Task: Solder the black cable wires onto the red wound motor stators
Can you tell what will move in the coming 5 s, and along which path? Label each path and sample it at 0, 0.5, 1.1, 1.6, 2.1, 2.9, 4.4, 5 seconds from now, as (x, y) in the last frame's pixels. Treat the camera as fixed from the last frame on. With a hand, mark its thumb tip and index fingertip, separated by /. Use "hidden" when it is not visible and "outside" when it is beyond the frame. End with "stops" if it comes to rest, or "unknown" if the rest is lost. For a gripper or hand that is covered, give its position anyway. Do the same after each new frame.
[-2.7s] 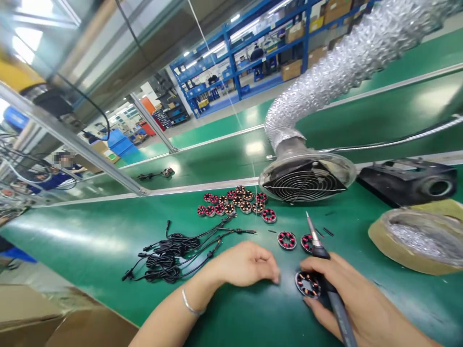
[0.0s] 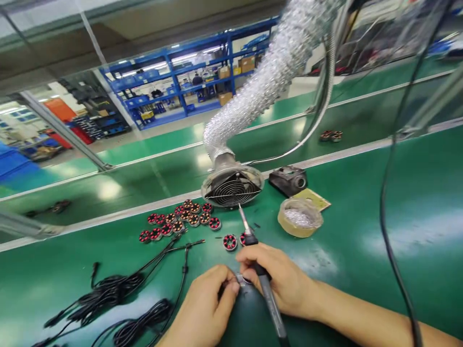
soldering iron: (265, 284) (255, 285) (309, 260) (306, 266) (306, 273) (308, 274) (307, 290) (312, 284)
coiled black cable: hidden outside (112, 346) (117, 343) (118, 343) (119, 341) (115, 345) (117, 344)
thin silver solder wire: (134, 120) (148, 133) (151, 144) (152, 148) (153, 149) (153, 152) stops
left hand: (234, 279)/(234, 294) (235, 265)/(227, 280) (228, 264)/(226, 274) (229, 263)/(227, 275) (231, 264)/(228, 276) (231, 264)/(227, 277) (232, 269)/(228, 283) (233, 270)/(229, 284)
right hand: (247, 268)/(238, 264) (243, 267)/(230, 265) (271, 258)/(264, 259) (271, 263)/(263, 267) (272, 271)/(261, 271) (273, 270)/(262, 266) (269, 280)/(249, 267) (278, 284)/(266, 285)

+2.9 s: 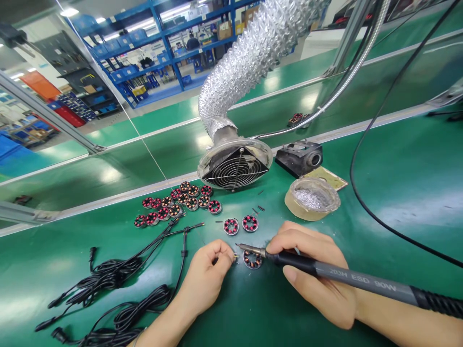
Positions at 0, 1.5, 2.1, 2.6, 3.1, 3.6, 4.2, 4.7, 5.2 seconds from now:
soldering iron: (333, 273) (331, 293) (335, 284) (340, 285) (282, 283) (274, 290) (279, 297) (279, 280) (291, 277)
red wound motor stator: (252, 257) (251, 258) (252, 258) (252, 258) (247, 261) (246, 262) (244, 263) (245, 259) (248, 257)
coiled black cable: (111, 336) (107, 340) (109, 339) (110, 337) (112, 337) (110, 340) (107, 344) (104, 345) (110, 341)
left hand: (233, 251)/(229, 263) (234, 256)/(230, 270) (235, 257)/(231, 270) (236, 257)/(231, 270) (235, 257)/(232, 282) (236, 267)/(233, 283) (242, 261)/(235, 282) (243, 256)/(226, 272) (240, 254)/(225, 271)
right hand: (285, 264)/(271, 259) (279, 274)/(256, 261) (290, 279)/(276, 281) (291, 275)/(275, 271) (252, 260)/(246, 270) (252, 265)/(239, 275) (254, 268)/(238, 277) (255, 264)/(243, 266) (260, 258)/(245, 255)

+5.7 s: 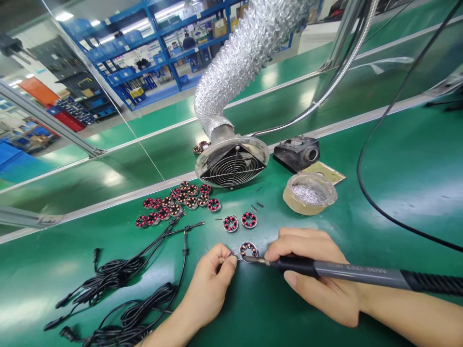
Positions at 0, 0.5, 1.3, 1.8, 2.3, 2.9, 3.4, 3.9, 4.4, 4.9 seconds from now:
soldering iron: (333, 271) (332, 277) (411, 254) (278, 274) (271, 267) (265, 268) (265, 238) (263, 264) (269, 265) (264, 265)
red wound motor stator: (249, 253) (249, 253) (249, 253) (248, 252) (251, 256) (246, 257) (277, 311) stops
red wound motor stator: (249, 220) (249, 220) (249, 220) (249, 220) (249, 220) (249, 220) (248, 220) (245, 259) stops
thin silver solder wire: (129, 125) (130, 126) (129, 124) (116, 116) (145, 115) (173, 104) (153, 109) (129, 120) (133, 119) (141, 117)
left hand: (240, 251)/(226, 267) (239, 252)/(227, 267) (241, 251)/(227, 270) (232, 250)/(225, 261) (235, 255)/(234, 268) (211, 269)/(229, 263) (223, 258)/(233, 266) (230, 255)/(234, 259) (232, 258)/(229, 263) (239, 256)/(229, 264)
right hand: (290, 270)/(271, 269) (290, 275)/(271, 277) (346, 233)/(327, 211) (258, 257)/(248, 258) (249, 254)/(239, 255) (249, 252)/(234, 254) (250, 223)/(243, 222) (250, 265)/(237, 254) (250, 265)/(239, 253) (250, 262)/(237, 256)

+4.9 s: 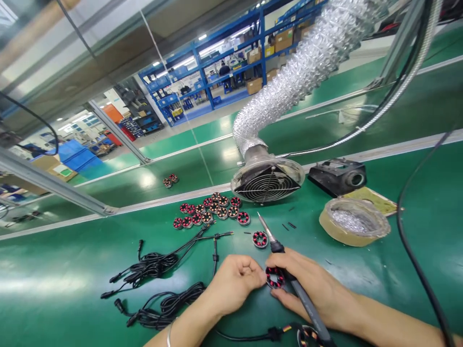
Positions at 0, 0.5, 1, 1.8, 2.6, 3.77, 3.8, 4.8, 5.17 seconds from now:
soldering iron: (298, 288) (300, 289) (300, 292) (313, 301) (306, 284) (309, 289) (309, 290) (298, 278) (358, 271)
red wound motor stator: (274, 277) (276, 276) (277, 279) hidden hidden hidden hidden hidden (285, 264)
coiled black cable: (181, 300) (181, 300) (181, 300) (187, 293) (184, 295) (188, 291) stops
thin silver solder wire: (195, 140) (189, 142) (202, 147) (230, 112) (187, 139) (186, 144) (190, 143) (185, 145) (185, 148)
left hand: (271, 272)/(258, 279) (274, 296)/(266, 300) (255, 262)/(251, 278) (266, 276)/(267, 292) (269, 270)/(265, 285) (274, 267)/(266, 284) (275, 267)/(266, 284) (264, 257)/(257, 271) (260, 261)/(258, 273)
right hand: (282, 282)/(268, 271) (282, 282)/(269, 268) (284, 284)/(268, 273) (280, 281)/(275, 281) (277, 281)/(271, 262) (277, 267)/(263, 262) (277, 269)/(262, 263) (275, 256)/(260, 247) (305, 262)/(282, 245)

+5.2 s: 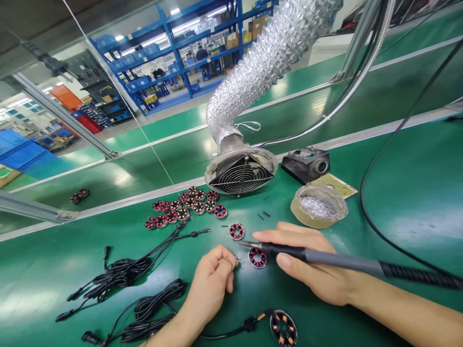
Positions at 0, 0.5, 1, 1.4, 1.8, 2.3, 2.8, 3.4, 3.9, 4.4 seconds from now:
soldering iron: (322, 257) (323, 246) (321, 251) (326, 254) (295, 274) (287, 279) (280, 273) (295, 276) (331, 260) (333, 269)
thin silver solder wire: (147, 137) (153, 146) (153, 150) (153, 149) (153, 148) (156, 148) (152, 146) (150, 144) (150, 147) (152, 149)
right hand: (276, 253)/(255, 238) (282, 251)/(271, 253) (280, 255)/(267, 256) (280, 251)/(269, 254) (254, 250)/(243, 253) (253, 259)/(241, 259) (255, 254)/(239, 246) (259, 249)/(246, 249) (286, 261)/(273, 261) (287, 265)/(274, 270)

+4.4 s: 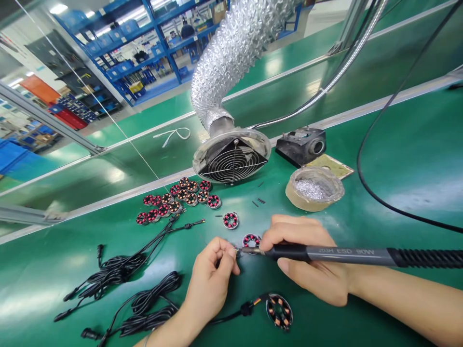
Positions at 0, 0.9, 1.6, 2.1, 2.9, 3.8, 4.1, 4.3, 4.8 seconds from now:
soldering iron: (329, 254) (280, 275) (285, 274) (283, 279) (274, 262) (277, 269) (275, 268) (284, 265) (339, 268)
thin silver solder wire: (127, 138) (124, 135) (103, 133) (130, 132) (125, 135) (133, 135) (140, 135) (143, 134) (130, 137)
left hand: (237, 244)/(235, 260) (234, 246)/(235, 270) (233, 254)/(234, 266) (242, 250)/(238, 270) (241, 246)/(227, 260) (237, 250)/(236, 268) (237, 247)/(235, 265) (239, 244)/(232, 262) (241, 243)/(231, 261)
right hand: (281, 253)/(268, 259) (245, 252)/(235, 261) (251, 249)/(237, 256) (248, 255)/(233, 262) (250, 243)/(234, 237) (245, 249)/(231, 248) (245, 248)/(232, 250) (251, 242)/(237, 243) (283, 263)/(273, 268)

